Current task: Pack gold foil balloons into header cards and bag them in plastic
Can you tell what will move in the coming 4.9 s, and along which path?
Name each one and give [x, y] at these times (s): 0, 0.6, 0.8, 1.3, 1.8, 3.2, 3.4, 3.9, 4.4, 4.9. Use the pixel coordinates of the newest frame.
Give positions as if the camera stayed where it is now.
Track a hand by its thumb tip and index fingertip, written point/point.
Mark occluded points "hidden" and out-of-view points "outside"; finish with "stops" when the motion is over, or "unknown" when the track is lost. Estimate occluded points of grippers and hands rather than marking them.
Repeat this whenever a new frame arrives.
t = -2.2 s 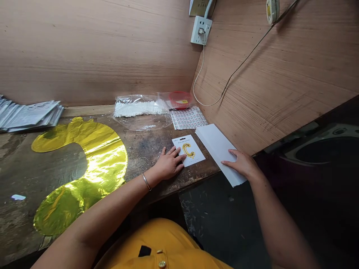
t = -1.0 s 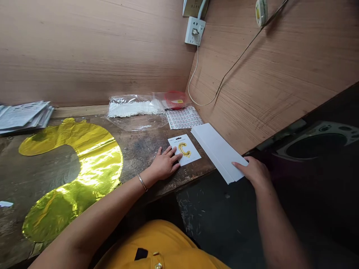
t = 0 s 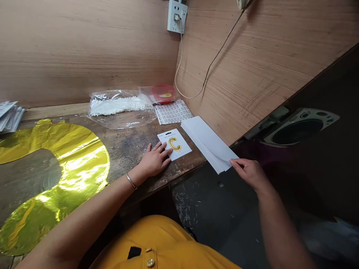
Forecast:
white header card with gold letter C: [210, 142] [180, 167] [163, 166] [161, 173] [168, 211] [163, 211] [160, 210] [167, 211] [167, 210] [164, 208]
left hand: [169, 159]/[172, 150] [171, 147]/[177, 147] [159, 165]/[162, 158] [150, 174]/[153, 173] [152, 181]/[149, 184] [165, 192]/[168, 191] [166, 195]/[168, 195] [170, 197]/[170, 197] [169, 196]/[170, 196] [165, 195]/[169, 194]
right hand: [231, 162]/[227, 163] [201, 228]/[197, 221] [190, 190]/[192, 165] [173, 169]/[170, 170] [179, 165]/[178, 167] [176, 183]/[176, 183] [179, 184]/[179, 186] [179, 191]/[177, 190] [179, 189]/[175, 190] [189, 184]/[190, 183]

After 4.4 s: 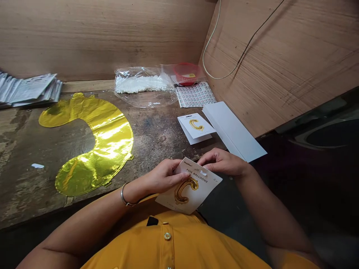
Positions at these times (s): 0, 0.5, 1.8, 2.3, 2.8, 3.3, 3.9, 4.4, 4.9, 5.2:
white header card with gold letter C: [189, 186] [186, 184] [193, 126] [189, 125] stops
gold foil letter C balloon: [112, 139] [112, 139] [112, 139] [115, 139] [103, 138] [103, 142] [104, 148] [107, 149] [100, 141] [106, 140]
left hand: [190, 175]/[190, 175] [187, 173]/[189, 173] [179, 137]/[180, 126] [80, 166]/[79, 160] [68, 145]/[69, 154] [68, 151]/[73, 164] [82, 160]/[69, 168] [90, 176]/[101, 162] [77, 144]/[63, 114] [81, 130]/[88, 134]
right hand: [202, 170]/[196, 171] [210, 168]/[209, 168] [194, 132]/[192, 126] [142, 153]/[132, 148] [114, 167]/[102, 143] [82, 162]/[84, 159] [88, 142]/[99, 143] [85, 140]/[95, 143] [60, 128]/[77, 134] [92, 146]/[95, 111]

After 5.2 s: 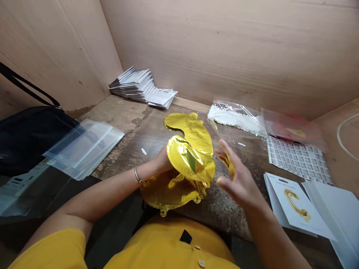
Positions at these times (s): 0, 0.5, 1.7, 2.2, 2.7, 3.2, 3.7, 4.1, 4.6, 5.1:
gold foil letter C balloon: [192, 159] [198, 154] [204, 148] [202, 195] [200, 160] [194, 160] [196, 158] [194, 151] [196, 149] [192, 152]
left hand: [188, 147]/[188, 151] [186, 152]/[183, 155] [179, 159]/[180, 159] [204, 192]/[214, 191] [186, 185]/[189, 182] [185, 184]/[187, 178] [180, 163]/[181, 149] [172, 144]/[171, 133] [179, 145]/[183, 134] [190, 197]/[195, 177]
right hand: [208, 179]/[216, 145] [210, 179]/[221, 152] [227, 182]/[213, 174] [229, 241]/[209, 228] [202, 144]/[204, 145] [187, 136]/[187, 134] [191, 145]/[190, 136] [187, 175]/[189, 158] [186, 174]/[188, 157] [200, 194]/[198, 171]

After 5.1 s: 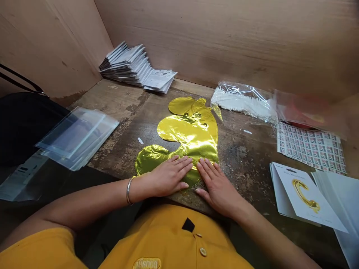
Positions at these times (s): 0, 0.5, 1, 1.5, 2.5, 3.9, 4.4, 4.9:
gold foil letter C balloon: [192, 140] [193, 141] [192, 141] [192, 138] [194, 136] [211, 132] [196, 175] [194, 172]
left hand: [188, 187]/[194, 167] [190, 194]/[197, 169] [192, 192]/[196, 169] [165, 144]/[163, 146] [173, 130]/[169, 120] [204, 173]/[201, 175] unknown
right hand: [199, 184]/[197, 161] [202, 194]/[208, 170] [220, 188]/[224, 167] [198, 163]/[191, 155] [198, 163]/[190, 155] [238, 172]/[266, 153] [212, 194]/[206, 177] [202, 202]/[198, 164]

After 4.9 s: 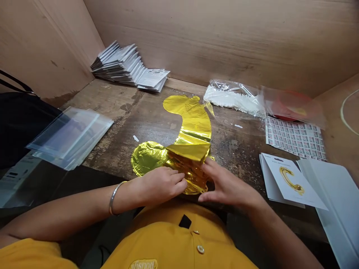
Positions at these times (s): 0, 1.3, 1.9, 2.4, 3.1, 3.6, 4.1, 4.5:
gold foil letter C balloon: [188, 164] [184, 141] [184, 143] [186, 143] [187, 142] [192, 142] [188, 157] [186, 152]
left hand: [181, 183]/[183, 184] [173, 150]/[175, 140] [182, 155]/[180, 138] [176, 138]/[177, 124] [178, 150]/[180, 136] [182, 146]/[184, 135] [176, 167]/[176, 170] [173, 162]/[173, 164]
right hand: [197, 192]/[192, 157] [198, 144]/[200, 150] [198, 144]/[200, 146] [177, 159]/[179, 140] [180, 160]/[182, 139] [202, 156]/[195, 152] [198, 182]/[186, 171] [194, 165]/[194, 166]

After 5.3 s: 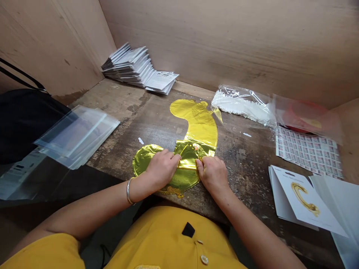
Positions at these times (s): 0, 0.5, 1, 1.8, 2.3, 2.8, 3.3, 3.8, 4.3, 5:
white header card with gold letter C: [305, 199] [305, 199] [305, 199] [305, 199] [305, 199] [305, 199] [305, 199] [305, 199] [310, 201] [187, 153]
gold foil letter C balloon: [190, 155] [188, 155] [190, 162] [199, 180] [200, 174] [195, 168] [192, 166] [198, 166] outside [195, 166]
left hand: [178, 162]/[180, 160] [168, 157]/[176, 150] [193, 180]/[189, 184] [184, 183]/[195, 177] [186, 175]/[186, 178] [186, 172]/[196, 165] [187, 183]/[197, 175] [190, 164]/[192, 163] [290, 190]/[307, 188] [184, 139]/[183, 140]
right hand: [198, 159]/[202, 167] [191, 172]/[188, 161] [198, 179]/[193, 173] [216, 188]/[203, 180] [211, 179]/[210, 182] [206, 169]/[210, 178] [204, 180]/[196, 167] [210, 173]/[202, 170] outside [204, 169]/[205, 167]

